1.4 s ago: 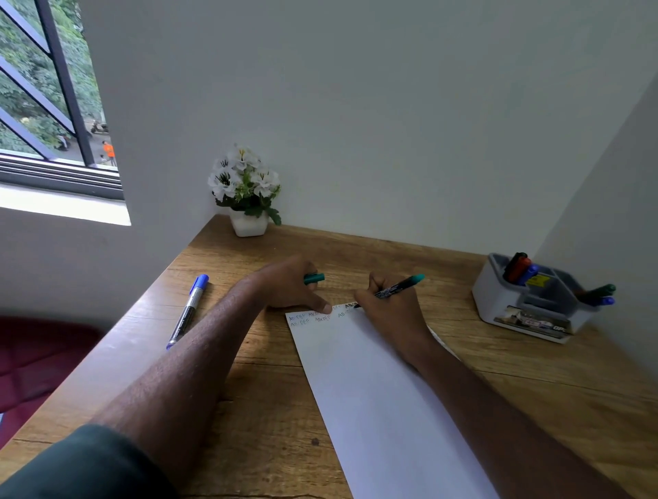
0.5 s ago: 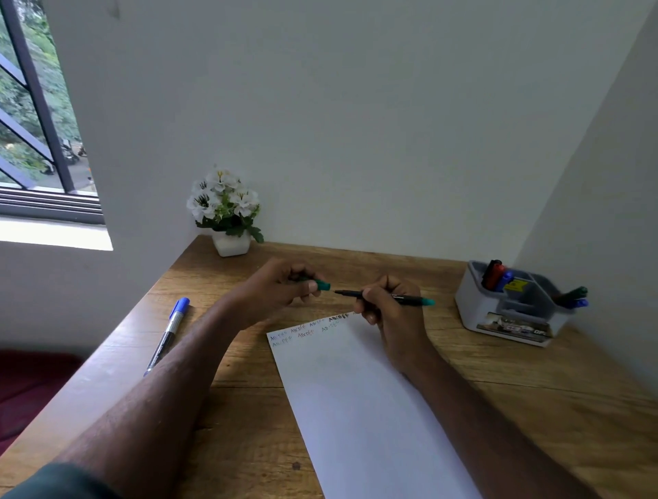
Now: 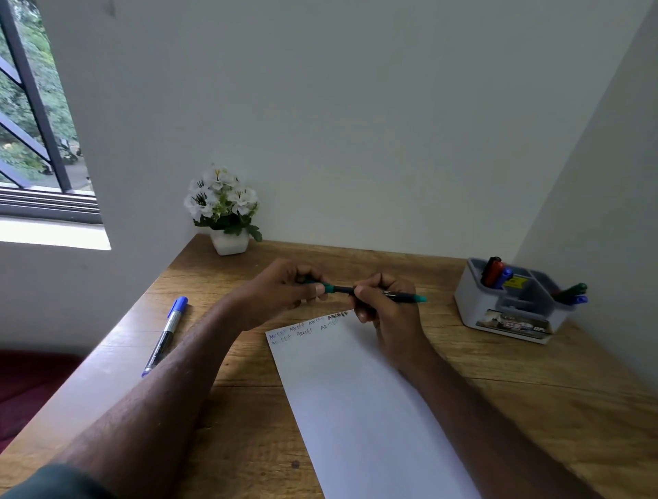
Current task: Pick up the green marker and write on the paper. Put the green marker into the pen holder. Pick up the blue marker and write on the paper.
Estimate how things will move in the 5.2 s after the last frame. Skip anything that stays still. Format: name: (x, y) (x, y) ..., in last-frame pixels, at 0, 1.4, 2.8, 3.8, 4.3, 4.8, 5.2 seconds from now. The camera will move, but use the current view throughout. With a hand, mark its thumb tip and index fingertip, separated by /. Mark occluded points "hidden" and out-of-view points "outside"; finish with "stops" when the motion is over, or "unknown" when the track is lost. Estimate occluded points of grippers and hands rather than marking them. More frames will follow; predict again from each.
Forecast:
green marker: (376, 294) (603, 229) (562, 282) stops
blue marker: (166, 335) (166, 335) (166, 335) (330, 279) (450, 255) (406, 293) (384, 291)
left hand: (322, 291)/(329, 293) (474, 285)/(461, 283) (240, 287)/(201, 286) (295, 305)/(292, 321) (339, 325)/(354, 352) (335, 285)/(317, 302) (334, 314)/(302, 299)
right hand: (356, 290)/(359, 297) (602, 227)/(610, 225) (255, 303)/(262, 313) (324, 261)/(326, 287) (418, 231)/(435, 270) (375, 293)/(380, 305) (358, 304)/(367, 309)

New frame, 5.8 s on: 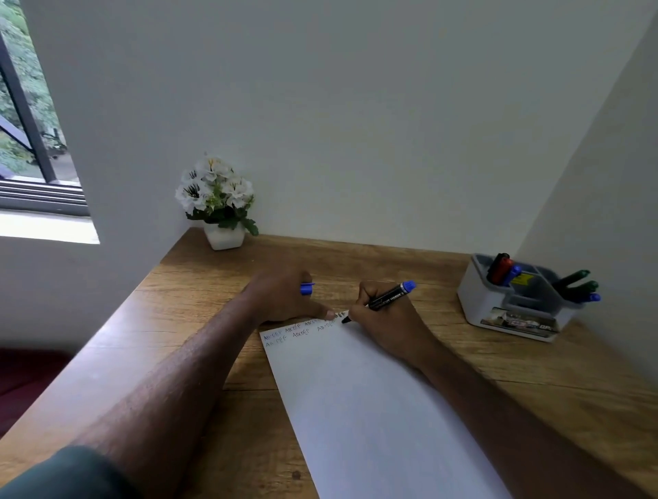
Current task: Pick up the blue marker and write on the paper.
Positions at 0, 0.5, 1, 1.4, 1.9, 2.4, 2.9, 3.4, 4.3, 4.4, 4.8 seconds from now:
blue marker: (380, 301) (382, 301) (382, 300) (382, 300) (386, 298) (386, 298) (389, 297) (388, 297) (389, 295) (391, 294) (399, 282)
left hand: (335, 313)/(302, 297) (333, 313)/(303, 296) (331, 312)/(301, 296) (331, 312)/(301, 292) (330, 312)/(300, 294) (330, 312)/(301, 293) (332, 312)/(302, 297) (332, 313)/(304, 296) (330, 314)/(302, 297) (330, 314)/(303, 298) (318, 267)/(328, 272)
right hand: (352, 312)/(365, 320) (353, 311)/(368, 318) (355, 311)/(371, 317) (355, 311)/(371, 317) (360, 309)/(375, 315) (359, 308)/(372, 314) (360, 304)/(376, 310) (360, 305)/(379, 310) (362, 302)/(383, 307) (364, 300)/(386, 306) (382, 276)/(373, 274)

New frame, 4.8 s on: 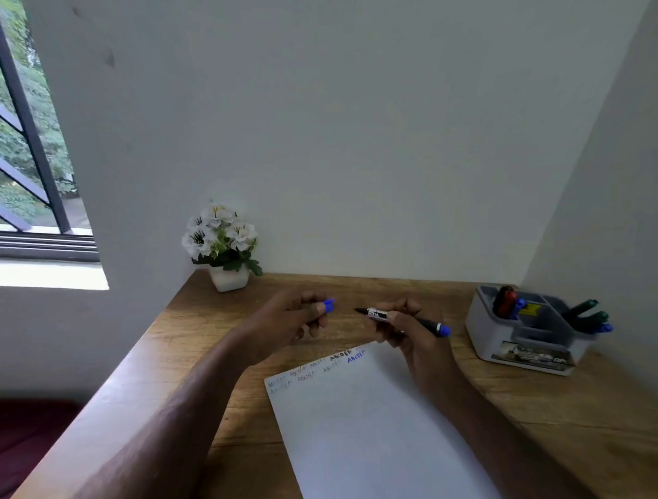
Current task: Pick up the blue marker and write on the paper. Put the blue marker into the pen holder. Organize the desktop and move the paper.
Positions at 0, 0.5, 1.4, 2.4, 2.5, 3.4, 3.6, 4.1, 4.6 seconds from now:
blue marker: (403, 321) (385, 329) (386, 318) (400, 300) (420, 285) (574, 288) (573, 285) (554, 293) (547, 271)
left hand: (321, 307)/(332, 311) (336, 324)/(345, 327) (359, 322)/(359, 323) (369, 298)/(381, 311) (389, 286)/(400, 300) (487, 287)/(465, 309) (480, 290)/(466, 311) (478, 319)/(474, 321) (497, 346)/(486, 331)
right hand: (385, 315)/(376, 313) (376, 325)/(375, 332) (374, 315)/(375, 322) (386, 315)/(398, 311) (406, 299)/(407, 290) (592, 294)/(610, 282) (591, 288)/(608, 274) (560, 288)/(573, 289) (600, 381)/(584, 352)

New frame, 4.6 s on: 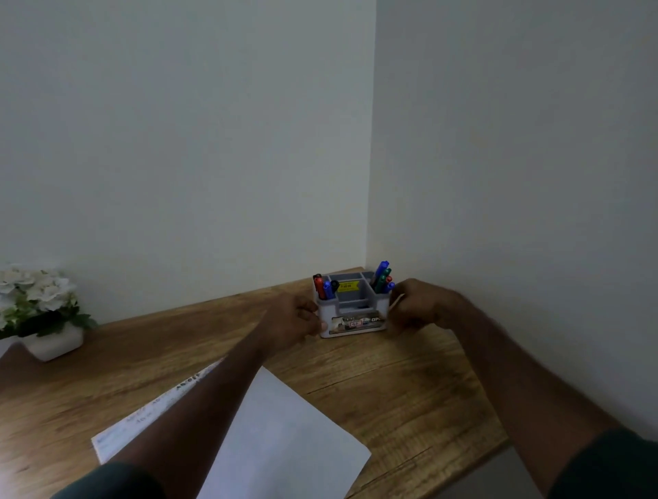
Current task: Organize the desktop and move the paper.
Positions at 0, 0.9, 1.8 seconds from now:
grey pen holder: (353, 307) (339, 280) (339, 280)
white sheet of paper: (252, 437) (252, 437) (247, 393)
left hand: (324, 325)/(318, 315) (288, 323)/(287, 309) (167, 415)/(156, 383)
right hand: (396, 327)/(389, 308) (364, 306)/(370, 292) (266, 370)/(266, 356)

